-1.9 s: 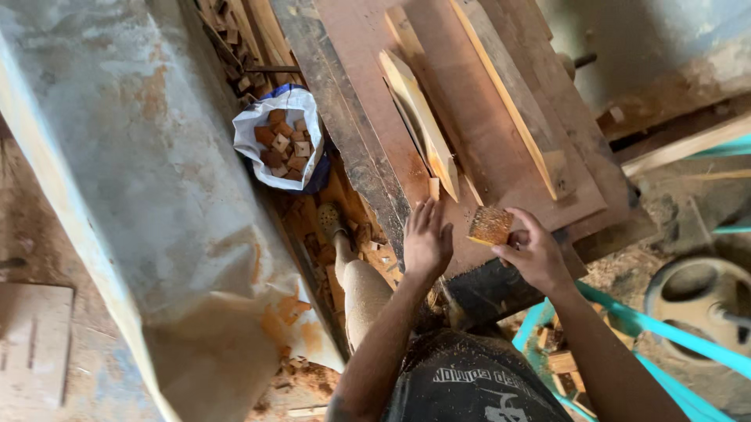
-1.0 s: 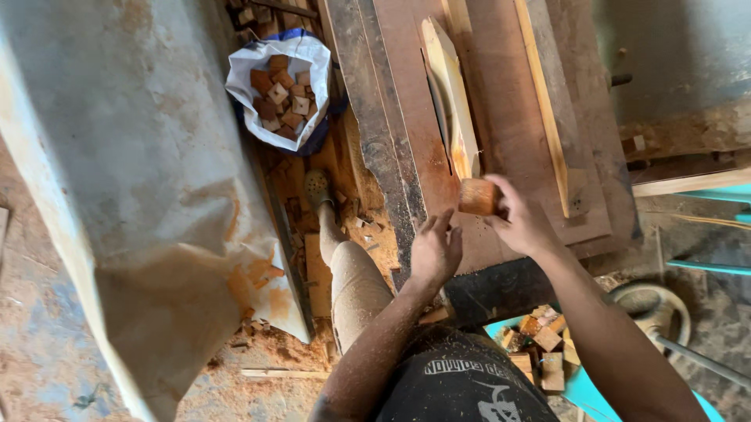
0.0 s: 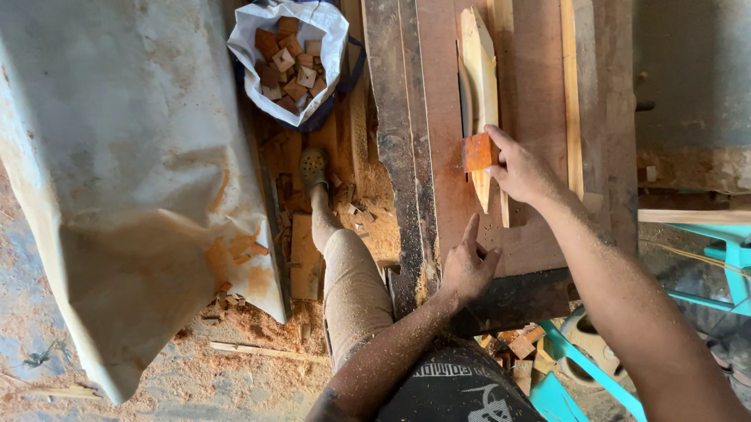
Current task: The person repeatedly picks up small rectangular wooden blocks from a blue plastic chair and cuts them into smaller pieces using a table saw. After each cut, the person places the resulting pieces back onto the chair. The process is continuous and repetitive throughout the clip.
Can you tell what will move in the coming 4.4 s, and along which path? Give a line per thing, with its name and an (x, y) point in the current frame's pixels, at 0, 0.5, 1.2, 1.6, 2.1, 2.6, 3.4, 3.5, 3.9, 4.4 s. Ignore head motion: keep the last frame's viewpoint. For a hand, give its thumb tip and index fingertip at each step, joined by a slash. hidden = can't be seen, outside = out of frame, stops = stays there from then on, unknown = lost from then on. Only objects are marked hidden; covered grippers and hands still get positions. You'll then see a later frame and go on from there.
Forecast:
orange-brown wooden block: (478, 152) (480, 125) (488, 208) (495, 222) (480, 189) (478, 152) (483, 219) (484, 226) (493, 212) (476, 165)
left hand: (496, 250)/(468, 211) (490, 257)/(476, 224) (480, 224)/(488, 221) (473, 219)/(483, 204) (488, 243)/(464, 204) (489, 221)/(464, 189) (467, 227)/(476, 226) (466, 225)/(476, 222) (475, 229)/(468, 212) (493, 227)/(472, 190)
right hand: (489, 171)/(489, 125) (490, 146)/(491, 99) (496, 245)/(516, 212) (508, 246)/(505, 197) (488, 208)/(494, 164) (488, 170)/(492, 127) (489, 240)/(505, 207) (494, 244)/(512, 214) (499, 229)/(505, 191) (481, 175)/(493, 136)

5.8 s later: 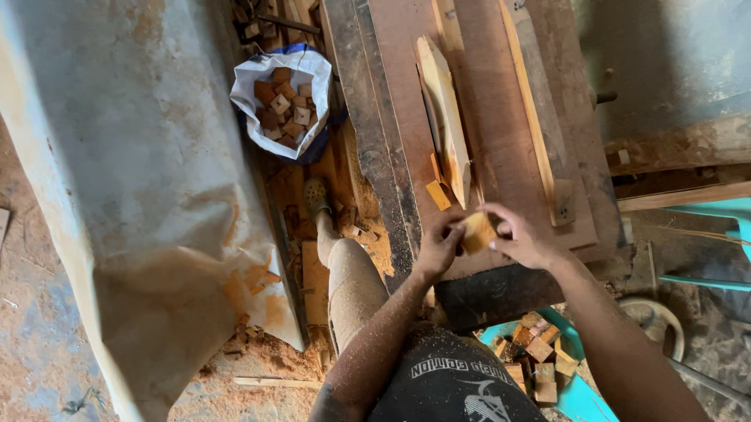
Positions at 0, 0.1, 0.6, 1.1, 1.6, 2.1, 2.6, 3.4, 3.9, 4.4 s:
orange-brown wooden block: (475, 231) (473, 216) (466, 203) (454, 209) (453, 186) (444, 159) (456, 195) (327, 173) hidden hidden
flat orange wood offcut: (438, 195) (438, 195) (425, 212) (425, 220) (429, 224) hidden hidden hidden hidden hidden
left hand: (458, 230)/(461, 221) (455, 229)/(451, 215) (449, 231)/(445, 224) (460, 237)/(451, 223) (469, 237)/(447, 200) (441, 238)/(443, 210) (420, 277)/(427, 262) (345, 213)/(355, 217) (402, 192)/(396, 183) (431, 286)/(428, 272)
right hand: (491, 244)/(481, 208) (487, 231)/(483, 196) (471, 215)/(468, 177) (468, 216)/(457, 184) (462, 201)/(464, 164) (454, 166)/(452, 131) (467, 204)/(464, 169) (494, 317)/(495, 291) (504, 365)/(505, 361) (507, 349)/(519, 354)

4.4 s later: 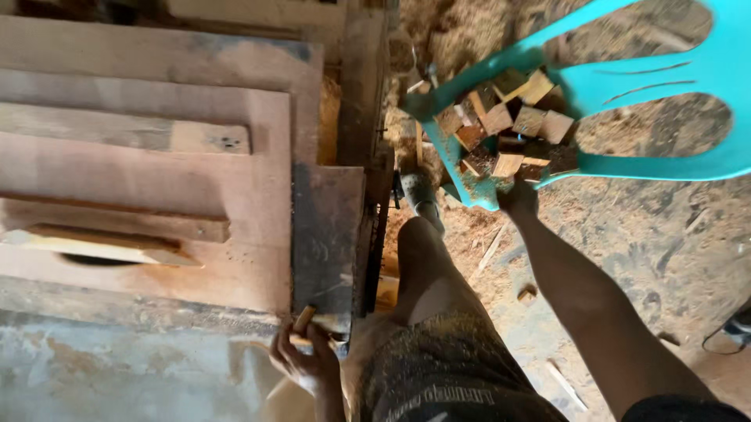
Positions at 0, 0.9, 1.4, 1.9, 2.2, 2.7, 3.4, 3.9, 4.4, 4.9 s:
orange-brown wooden block: (507, 165) (494, 183) (279, 368) (195, 354) (183, 333) (136, 320) (188, 345) (238, 334) (186, 329) (156, 318)
left hand: (308, 329)/(288, 330) (312, 358)/(294, 356) (275, 381)/(273, 347) (240, 355)/(228, 337) (240, 351)/(203, 338) (234, 362)/(210, 338) (241, 353)/(256, 329) (219, 338)/(220, 308) (235, 355)/(209, 336) (214, 343)/(183, 329)
right hand: (490, 187)/(508, 169) (504, 192)/(480, 176) (305, 397)/(250, 357) (210, 367)/(161, 349) (190, 355)/(136, 344) (147, 331)/(102, 321) (202, 365)/(155, 347) (232, 359)/(185, 347) (189, 343)/(143, 336) (162, 330)/(118, 323)

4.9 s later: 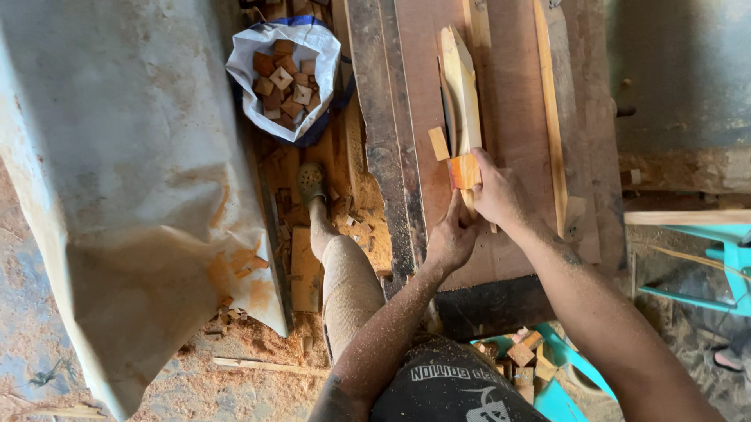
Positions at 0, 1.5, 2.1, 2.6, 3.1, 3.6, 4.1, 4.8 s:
orange-brown wooden block: (465, 171) (475, 235) (463, 189) (461, 146) (471, 233) (469, 245) (463, 201) (460, 137)
left hand: (471, 229)/(450, 190) (456, 227)/(465, 219) (483, 240)/(458, 202) (525, 301)/(515, 284) (461, 248)/(468, 249) (454, 237)/(465, 230) (485, 252)/(461, 212) (512, 304)/(507, 286)
right hand: (477, 187)/(475, 150) (486, 254)/(486, 213) (472, 203)/(476, 166) (469, 157)/(469, 118) (476, 251)/(486, 220) (488, 260)/(477, 219) (472, 215)/(476, 177) (466, 148)/(466, 112)

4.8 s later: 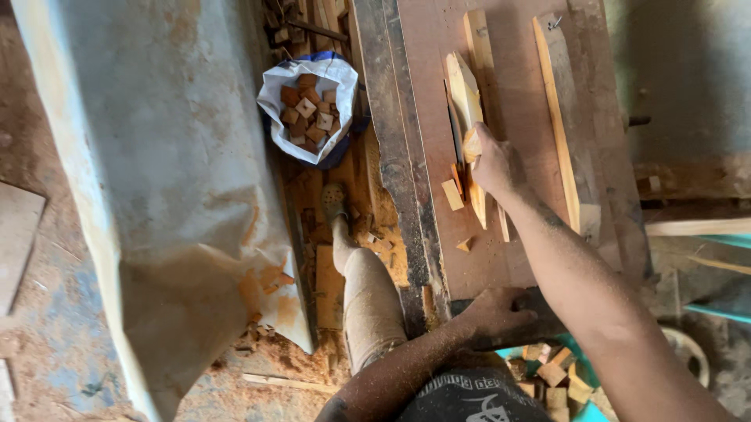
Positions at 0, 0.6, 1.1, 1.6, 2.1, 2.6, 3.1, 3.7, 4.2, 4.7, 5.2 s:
orange-brown wooden block: (473, 145) (470, 271) (425, 205) (357, 236) hidden hidden hidden hidden hidden hidden hidden
reddish-brown wooden block: hidden hidden hidden hidden hidden hidden hidden (556, 372) (499, 286) (476, 213) (477, 170)
left hand: (533, 311)/(529, 293) (454, 279)/(455, 277) (413, 198)/(413, 205) (343, 238)/(347, 244) (418, 234)/(424, 228) (423, 289)/(423, 279) (444, 318)/(440, 287) (531, 362)/(530, 342) (479, 286)/(484, 277) (487, 262)/(467, 223) (496, 258)/(475, 226)
right hand: (479, 156)/(477, 121) (479, 293)/(501, 259) (490, 313)/(497, 294) (499, 282)/(529, 266) (487, 291)/(506, 263) (441, 324)/(438, 314) (515, 356)/(537, 355) (540, 376)/(550, 350) (511, 316)/(524, 268) (482, 229)/(487, 187) (480, 186)/(483, 148)

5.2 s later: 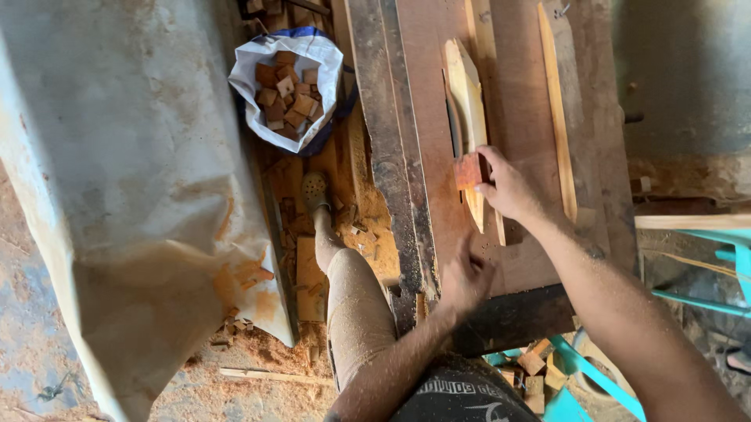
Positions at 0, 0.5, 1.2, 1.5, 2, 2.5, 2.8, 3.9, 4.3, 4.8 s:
reddish-brown wooden block: (471, 170) (470, 182) (482, 252) (475, 215) (470, 182) (464, 142) (460, 219) (416, 210) (436, 160) (465, 257)
left hand: (492, 262)/(468, 228) (491, 278)/(493, 274) (467, 245)/(473, 230) (481, 264)/(462, 230) (485, 242)/(458, 200) (501, 287)/(496, 270) (462, 283)/(457, 273) (416, 222)/(411, 218) (423, 168)/(419, 166) (452, 244)/(459, 238)
right hand: (474, 187)/(477, 147) (475, 185)/(478, 153) (497, 265)/(484, 222) (484, 231)/(483, 192) (482, 198)/(479, 159) (479, 152)/(474, 116) (489, 234)/(475, 202) (482, 299)/(506, 260) (509, 310)/(513, 288) (481, 282)/(491, 238)

